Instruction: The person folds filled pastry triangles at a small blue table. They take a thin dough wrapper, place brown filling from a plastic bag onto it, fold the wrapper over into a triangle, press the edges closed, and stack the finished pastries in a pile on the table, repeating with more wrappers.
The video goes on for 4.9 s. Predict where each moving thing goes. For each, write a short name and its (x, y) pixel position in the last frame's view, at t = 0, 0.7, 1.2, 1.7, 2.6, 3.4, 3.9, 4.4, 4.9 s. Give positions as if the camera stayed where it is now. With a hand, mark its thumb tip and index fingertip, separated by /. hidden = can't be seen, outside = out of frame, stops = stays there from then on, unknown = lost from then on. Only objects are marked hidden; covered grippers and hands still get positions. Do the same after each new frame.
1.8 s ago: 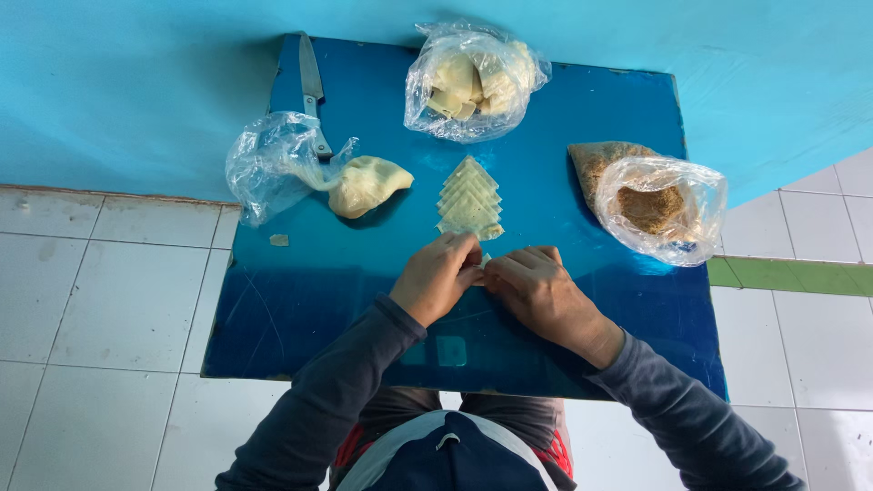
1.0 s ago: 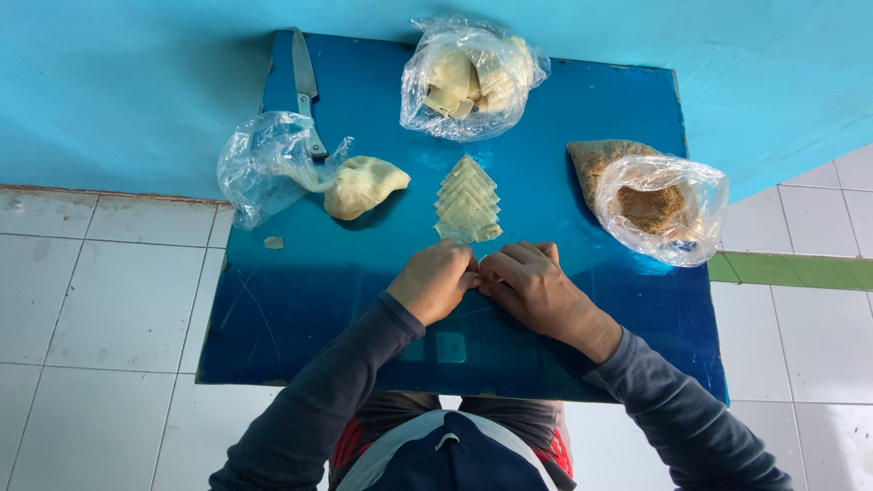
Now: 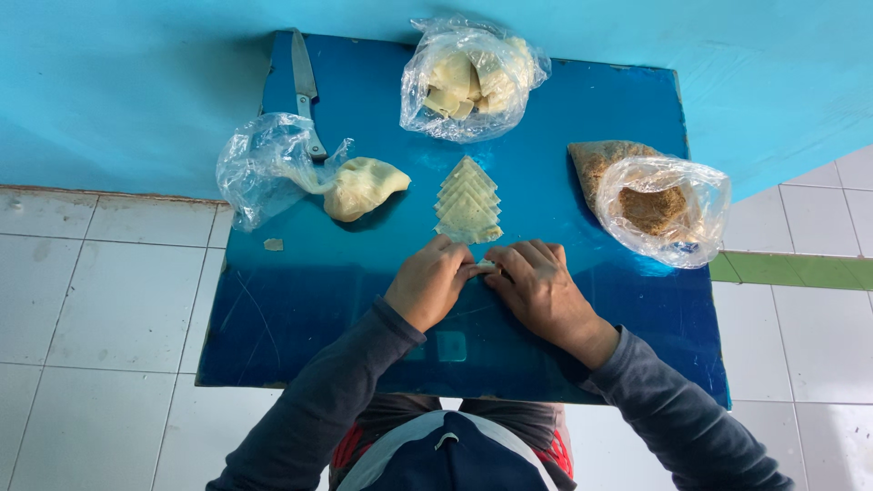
thin pale dough wrapper: (484, 266) (486, 254) (689, 287) hidden hidden hidden hidden hidden hidden
thin pale dough wrapper: (471, 226) (471, 226) (471, 226) (471, 226) (464, 225) (550, 179) (494, 276) stops
left hand: (475, 270)/(465, 264) (477, 263)/(467, 255) (467, 239)/(452, 223) (444, 228)/(424, 218) (438, 219)/(431, 205) (452, 230)/(451, 221) (480, 281)/(465, 251) (469, 279)/(463, 269) (469, 279)/(462, 273)
right hand: (490, 280)/(490, 260) (494, 275)/(490, 237) (703, 311)/(708, 295) (630, 333)/(631, 323) (460, 264)/(459, 237) (562, 189)/(559, 196) (589, 266)/(579, 249) (672, 232)/(679, 220) (662, 230)/(664, 227)

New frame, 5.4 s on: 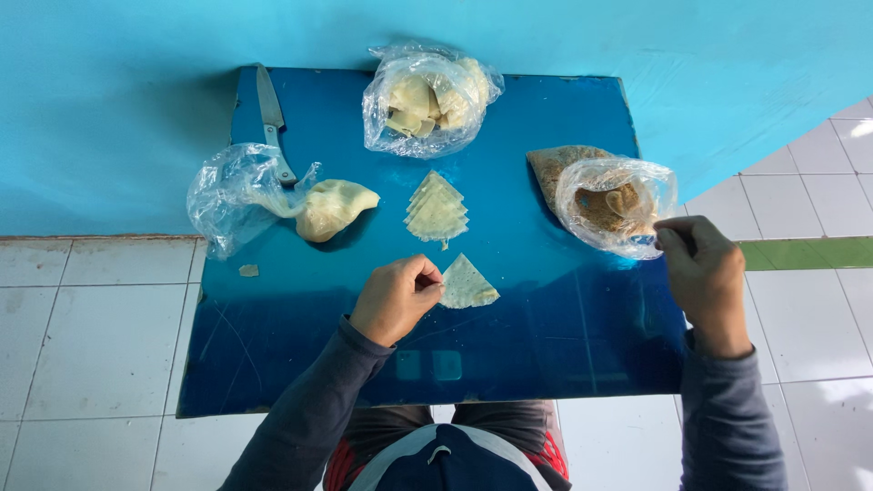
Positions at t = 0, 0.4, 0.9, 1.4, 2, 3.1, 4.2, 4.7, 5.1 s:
small clear plastic spoon: (636, 221) (519, 271) (484, 284) (482, 288) (634, 216) hidden hidden hidden hidden
left hand: (443, 288)/(434, 284) (442, 287)/(431, 281) (440, 286)/(430, 278) (440, 286)/(430, 279) (447, 288)/(438, 280) (464, 303)/(466, 288) (462, 308)/(472, 297) (466, 301)/(462, 278) (467, 304)/(463, 289)
right hand: (666, 231)/(663, 223) (558, 282)/(552, 274) (515, 286)/(508, 274) (523, 291)/(509, 277) (660, 221)/(660, 223) (495, 294)/(494, 288) (492, 303)/(494, 290) (482, 298)/(476, 290) (469, 304)/(468, 293)

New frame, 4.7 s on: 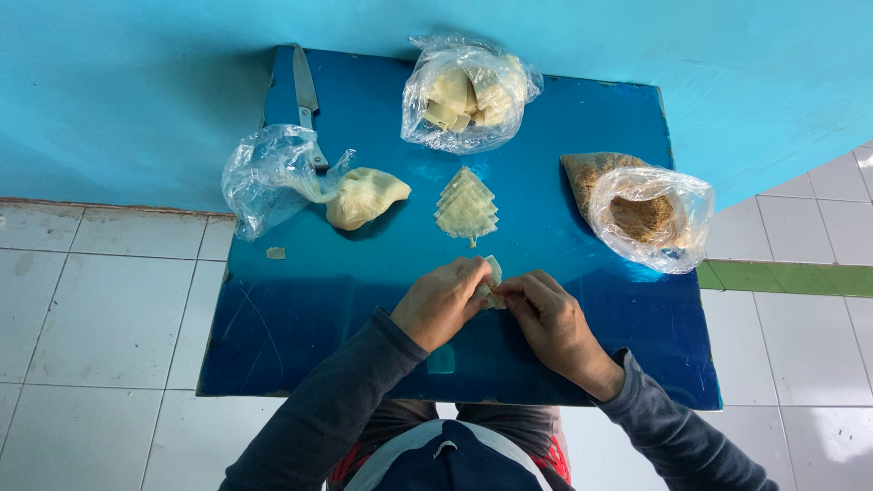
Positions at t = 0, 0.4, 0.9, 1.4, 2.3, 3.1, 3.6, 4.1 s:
thin pale dough wrapper: (492, 284) (489, 275) (488, 273) (488, 268) (486, 265) (488, 268) (486, 265) (478, 251)
left hand: (489, 301)/(487, 278) (490, 304)/(486, 289) (484, 302)/(485, 281) (481, 288)/(483, 275) (482, 284)/(476, 273) (481, 269)/(470, 266) (480, 266)/(469, 263) (472, 243)/(469, 236)
right hand: (507, 300)/(502, 290) (493, 304)/(493, 293) (496, 313)/(493, 290) (496, 288)/(494, 279) (488, 287)/(490, 278) (488, 283)/(490, 270) (496, 277)/(491, 261) (508, 270)/(490, 237)

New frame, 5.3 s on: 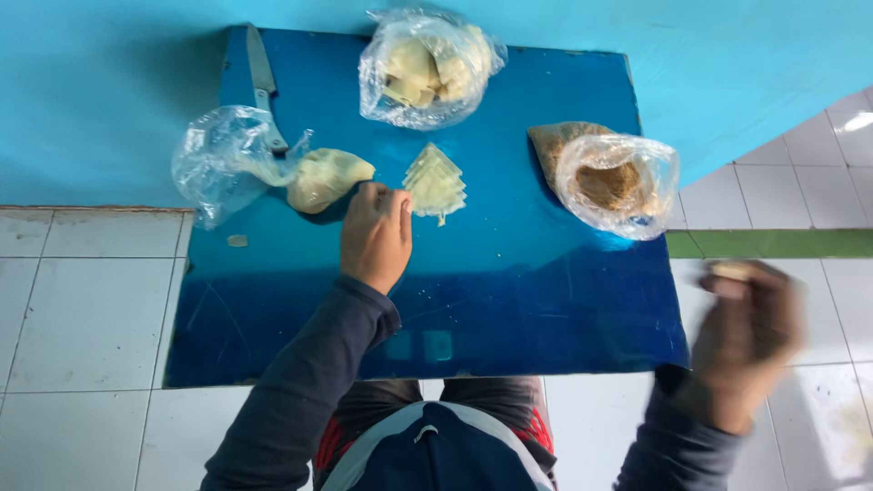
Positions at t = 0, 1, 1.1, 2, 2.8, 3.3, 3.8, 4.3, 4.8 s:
thin pale dough wrapper: (436, 196) (436, 196) (436, 196) (428, 185) (456, 240) (463, 246) stops
left hand: (408, 206)/(404, 200) (402, 200)/(396, 193) (403, 200)/(397, 195) (399, 204)/(402, 192) (434, 229)/(437, 222) (443, 245)/(434, 237) (437, 249)/(430, 242) stops
right hand: (732, 293)/(732, 286) (828, 348)/(847, 337) (851, 341)/outside (438, 186)/(441, 181) (458, 253)/(466, 242) (636, 197)/(647, 189) (640, 202)/(644, 199) (641, 207)/(639, 205) (643, 208)/(639, 204)

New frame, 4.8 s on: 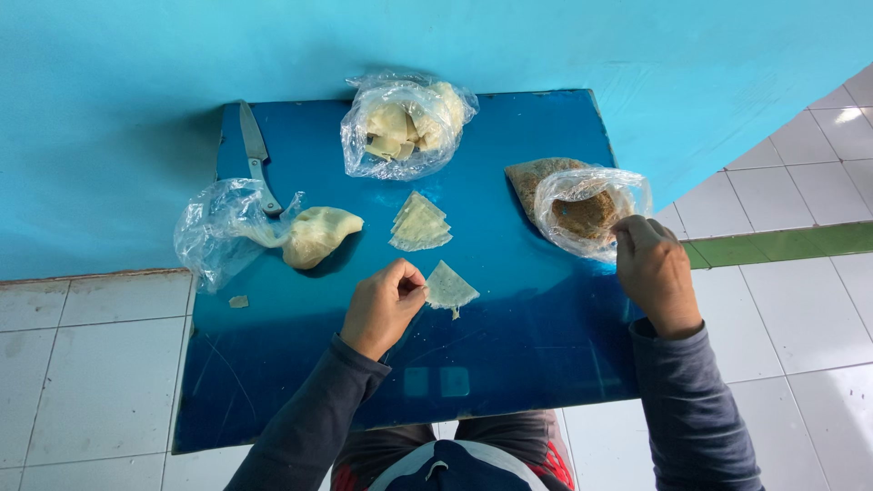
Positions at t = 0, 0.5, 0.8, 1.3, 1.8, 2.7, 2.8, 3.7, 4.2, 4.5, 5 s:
small clear plastic spoon: (600, 226) (609, 226) (493, 276) (463, 283) (466, 284) (599, 228) (616, 217) hidden hidden hidden hidden
left hand: (426, 289)/(419, 284) (426, 292)/(417, 287) (425, 290)/(414, 282) (422, 290)/(414, 284) (422, 290)/(413, 284) (424, 288)/(417, 281) (424, 287)/(415, 282) (439, 297)/(431, 284) (441, 297)/(431, 288) (442, 302)/(441, 292) (445, 307)/(441, 293)
right hand: (624, 233)/(620, 229) (648, 237)/(639, 231) (528, 275)/(521, 271) (491, 281)/(486, 276) (495, 281)/(490, 277) (638, 239)/(625, 233) (651, 223)/(644, 223) (469, 296)/(470, 288) (456, 296)/(453, 286) (449, 300)/(449, 290) (457, 306)/(446, 290)

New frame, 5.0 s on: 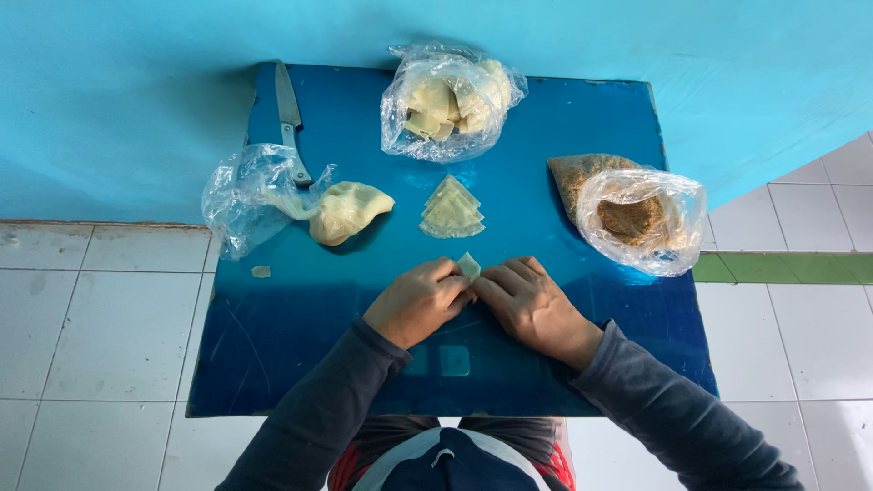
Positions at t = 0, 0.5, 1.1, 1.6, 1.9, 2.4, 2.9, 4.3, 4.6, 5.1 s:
left hand: (468, 299)/(466, 284) (467, 290)/(468, 279) (468, 268)/(456, 261) (467, 278)/(457, 272) (465, 274)/(453, 266) (464, 259)/(452, 256) (459, 256)/(453, 248) (428, 222)/(418, 211) (428, 221)/(418, 220) (444, 209)/(432, 201)
right hand: (483, 301)/(474, 283) (481, 288)/(480, 279) (472, 292)/(470, 276) (472, 282)/(473, 270) (471, 283)/(477, 274) (471, 269)/(473, 261) (482, 270)/(469, 254) (651, 368)/(644, 370) (661, 342)/(659, 332) (608, 327)/(617, 304)

